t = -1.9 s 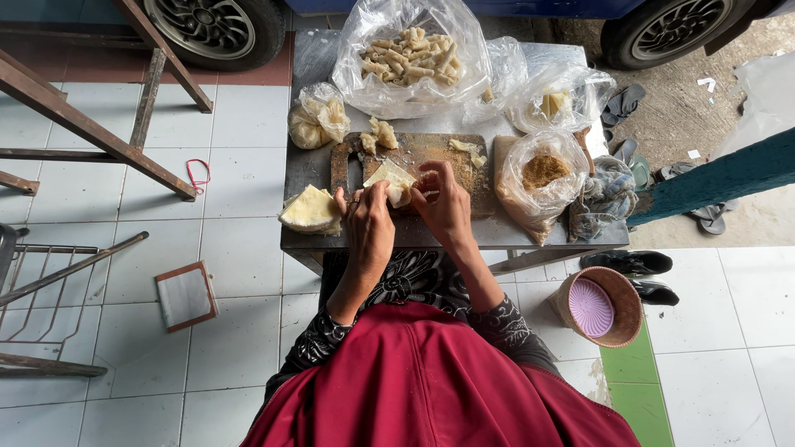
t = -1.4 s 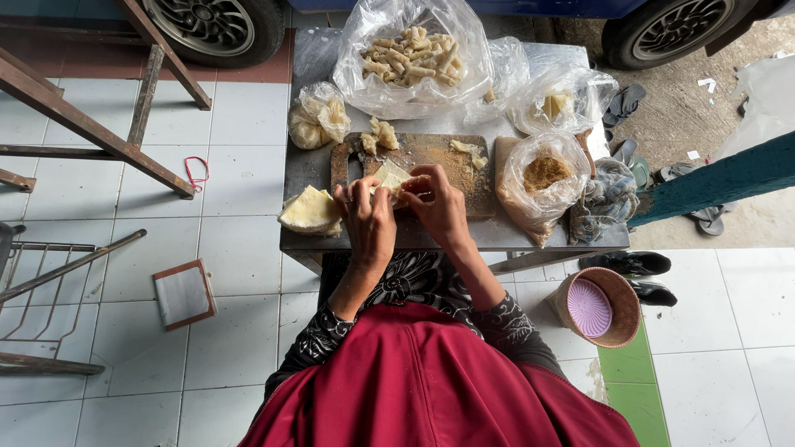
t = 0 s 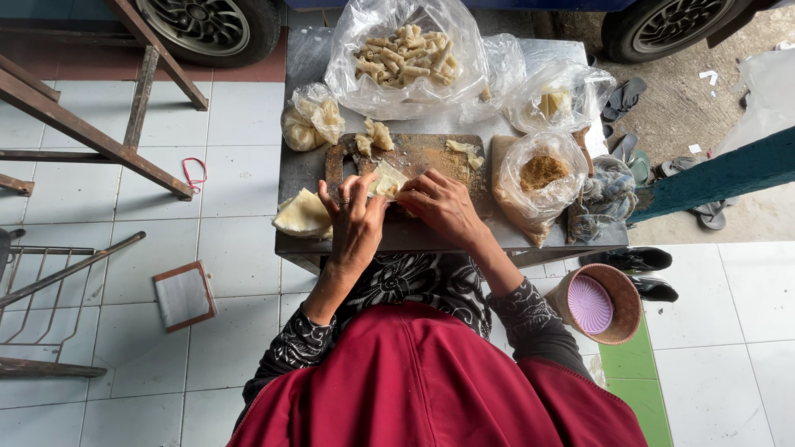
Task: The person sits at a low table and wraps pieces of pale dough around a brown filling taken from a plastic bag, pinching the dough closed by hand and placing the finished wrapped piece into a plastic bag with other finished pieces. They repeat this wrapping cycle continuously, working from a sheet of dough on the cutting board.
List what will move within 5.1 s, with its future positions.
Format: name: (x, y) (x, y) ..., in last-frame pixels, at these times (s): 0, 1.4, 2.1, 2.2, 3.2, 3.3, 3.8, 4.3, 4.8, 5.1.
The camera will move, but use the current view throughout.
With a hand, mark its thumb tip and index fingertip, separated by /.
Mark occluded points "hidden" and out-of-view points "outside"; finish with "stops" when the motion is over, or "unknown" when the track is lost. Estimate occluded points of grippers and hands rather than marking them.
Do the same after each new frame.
right hand: (402, 204)/(399, 195) (413, 188)/(401, 173) (420, 195)/(428, 174) (420, 193)/(429, 171) (427, 184)/(433, 166) (423, 190)/(430, 172) (423, 190)/(431, 173) (414, 192)/(423, 184) (408, 201)/(417, 184) (411, 190)/(418, 178)

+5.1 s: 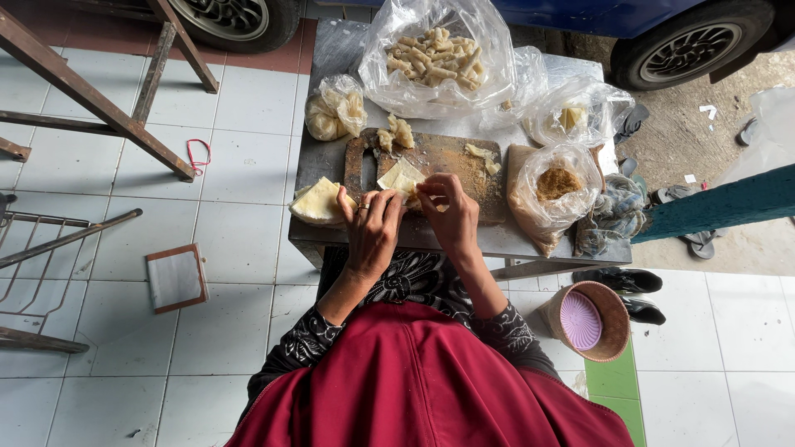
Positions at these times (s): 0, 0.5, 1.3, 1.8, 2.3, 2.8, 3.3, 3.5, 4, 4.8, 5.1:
left hand: (403, 208)/(398, 194) (396, 198)/(391, 199) (386, 193)/(384, 195) (380, 189)/(383, 188) (389, 192)/(386, 189) (391, 190)/(389, 185) (376, 173)/(379, 164) (383, 179)/(384, 169) (390, 182)/(387, 185) (389, 175)/(386, 178) (390, 176)/(387, 178)
right hand: (420, 191)/(429, 180) (408, 197)/(406, 188) (407, 196)/(404, 188) (401, 197)/(400, 186) (401, 188)/(402, 179) (399, 187)/(403, 176) (402, 179)/(403, 170) (400, 175)/(402, 166) (399, 184)/(403, 175) (400, 182)/(401, 171) (398, 185)/(403, 168)

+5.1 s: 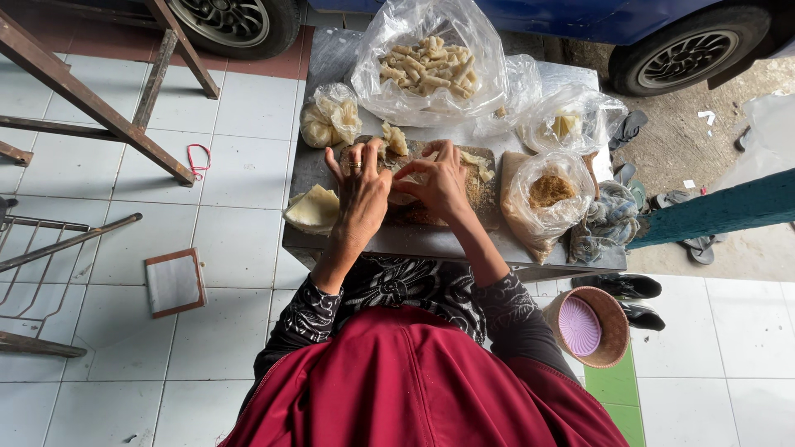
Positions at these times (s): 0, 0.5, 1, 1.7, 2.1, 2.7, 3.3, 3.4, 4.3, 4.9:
left hand: (387, 182)/(383, 184) (384, 184)/(381, 175) (384, 182)/(384, 184) (408, 200)/(402, 179) (372, 184)/(359, 177) (363, 190)/(362, 196) (369, 181)/(370, 172) (368, 181)/(370, 171) (397, 177)/(398, 166) (397, 180)/(400, 171)
right hand: (395, 190)/(400, 174) (396, 186)/(399, 175) (397, 189)/(395, 160) (422, 188)/(413, 165) (472, 72)/(468, 77) (537, 188)/(538, 187) (538, 180)/(553, 175) (533, 172)/(549, 168) (424, 194)/(439, 171) (416, 186)/(430, 167)

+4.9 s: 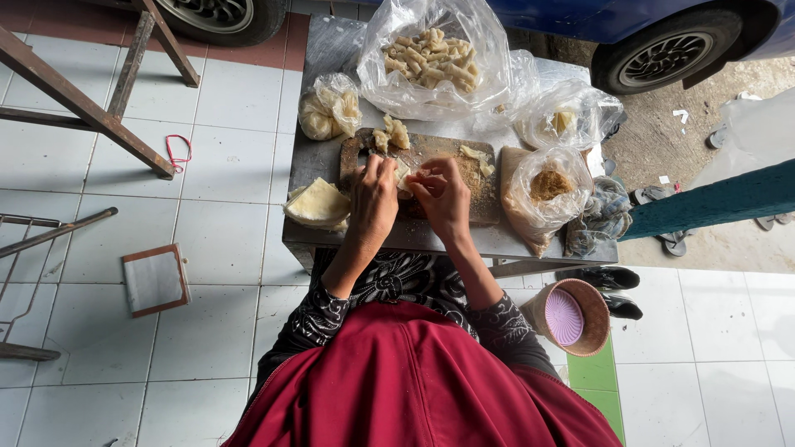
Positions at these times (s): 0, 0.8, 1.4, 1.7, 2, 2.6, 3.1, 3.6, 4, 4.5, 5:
pale triangular dough wrapper: (402, 178) (395, 171) (393, 172) (396, 176) (396, 178) (397, 173) (394, 170) (402, 177) (395, 189) stops
left hand: (393, 174)/(395, 165) (377, 188)/(377, 190) (385, 175)/(380, 175) (384, 177)/(383, 176) (384, 180)/(379, 185) (384, 171)/(384, 172) (386, 172)/(386, 172) (384, 183)/(386, 177) (386, 191)/(383, 189) (384, 190)/(381, 190) (356, 191)/(362, 170)
right hand: (411, 181)/(425, 161) (400, 190)/(397, 179) (396, 182)/(401, 171) (392, 183)/(398, 168) (398, 190)/(399, 178) (394, 180)/(398, 163) (397, 177)/(401, 165) (400, 186)/(401, 177) (396, 197)/(403, 184) (400, 191)/(405, 182) (392, 188)/(395, 176)

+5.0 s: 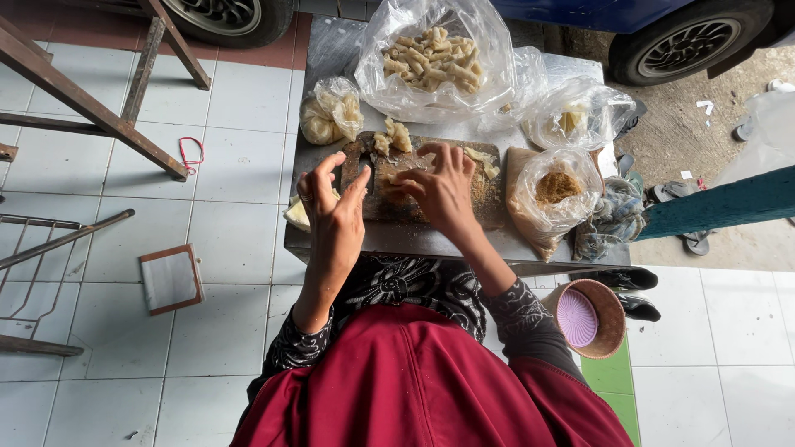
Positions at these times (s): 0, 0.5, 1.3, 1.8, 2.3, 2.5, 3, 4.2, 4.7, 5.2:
small bunch of dough wrappers: hidden hidden (317, 187) (396, 178) (407, 157) (417, 161) (478, 201) (383, 220) (382, 224) (398, 218)
pale triangular dough wrapper: hidden hidden hidden hidden hidden hidden hidden (451, 171) (411, 185) (411, 185)
left hand: (360, 193)/(366, 173) (303, 194)/(292, 177) (312, 193)/(302, 178) (312, 201)/(296, 180) (354, 202)/(343, 184) (326, 200)/(317, 185) (381, 221)/(380, 207) (372, 222)/(376, 218) (379, 232)/(375, 222) (400, 231)/(397, 224)
right hand: (398, 189)/(401, 177) (444, 134)/(433, 131) (337, 188)/(336, 182) (411, 182)/(413, 179) (428, 164)/(435, 163) (433, 174)/(432, 172) (497, 201)/(500, 200) (461, 174)/(459, 171) (414, 219)/(418, 201) (418, 235)/(415, 225)

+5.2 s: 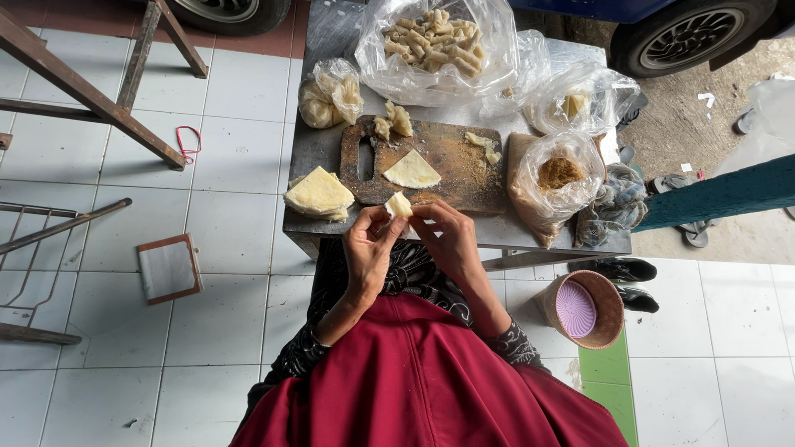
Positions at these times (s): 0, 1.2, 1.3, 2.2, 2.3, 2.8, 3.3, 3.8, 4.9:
small bunch of dough wrappers: (397, 206) (365, 229) (364, 226) (388, 210) (399, 208) (382, 213) (331, 193) (338, 185) (326, 188)
pale triangular dough wrapper: hidden (453, 159) (430, 154) (412, 175) (412, 175) (412, 175) hidden hidden hidden
pale triangular dough wrapper: hidden hidden hidden hidden hidden (444, 192) (413, 178) stops
left hand: (400, 220)/(396, 213) (359, 228)/(355, 215) (349, 222)/(350, 211) (372, 218)/(375, 213) (386, 224)/(390, 218) (356, 217)/(362, 211) (320, 203)/(317, 195) (331, 177)/(318, 152) (407, 191)/(406, 183)
right hand: (417, 223)/(415, 213) (466, 162)/(464, 157) (435, 170)/(432, 162) (424, 208)/(429, 198) (404, 235)/(412, 218) (461, 187)/(456, 189) (413, 205)/(411, 193) (429, 142)/(380, 124) (444, 147)/(412, 142)

